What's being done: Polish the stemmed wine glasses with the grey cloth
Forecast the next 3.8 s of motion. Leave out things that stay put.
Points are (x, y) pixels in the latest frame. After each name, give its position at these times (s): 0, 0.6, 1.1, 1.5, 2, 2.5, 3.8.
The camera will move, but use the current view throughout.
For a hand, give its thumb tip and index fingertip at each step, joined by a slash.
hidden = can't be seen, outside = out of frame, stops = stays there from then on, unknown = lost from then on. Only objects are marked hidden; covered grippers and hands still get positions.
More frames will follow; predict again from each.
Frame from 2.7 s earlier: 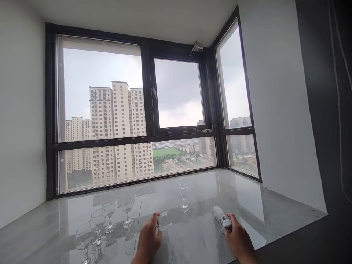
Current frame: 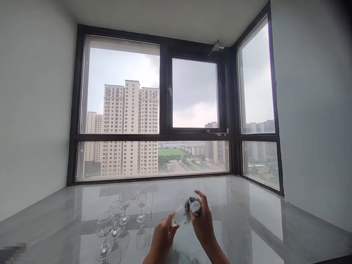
clear stemmed wine glass: (180, 216) (183, 220) (184, 223) (182, 220) (179, 216) (175, 211) (186, 220)
grey cloth: (193, 207) (194, 213) (191, 220) (187, 216) (187, 211) (184, 225) (227, 231)
left hand: (175, 226)/(177, 214) (179, 227)/(181, 218) (181, 229)/(182, 221) (180, 225)/(181, 217) (177, 223)/(178, 212) (172, 221)/(174, 222) (186, 224)/(184, 229)
right hand: (192, 207)/(194, 193) (193, 218)/(191, 202) (193, 209)/(191, 198) (188, 213)/(193, 193) (188, 211)/(192, 194) (186, 216)/(192, 207) (229, 235)/(229, 216)

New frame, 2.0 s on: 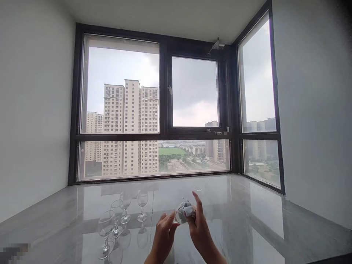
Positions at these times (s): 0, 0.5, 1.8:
clear stemmed wine glass: (180, 215) (175, 210) (187, 219)
grey cloth: (188, 210) (185, 224) (228, 230)
left hand: (178, 222)/(179, 211) (173, 221)/(175, 221) (187, 223)/(185, 228)
right hand: (188, 210)/(193, 193) (187, 215)/(193, 206) (230, 233)/(230, 215)

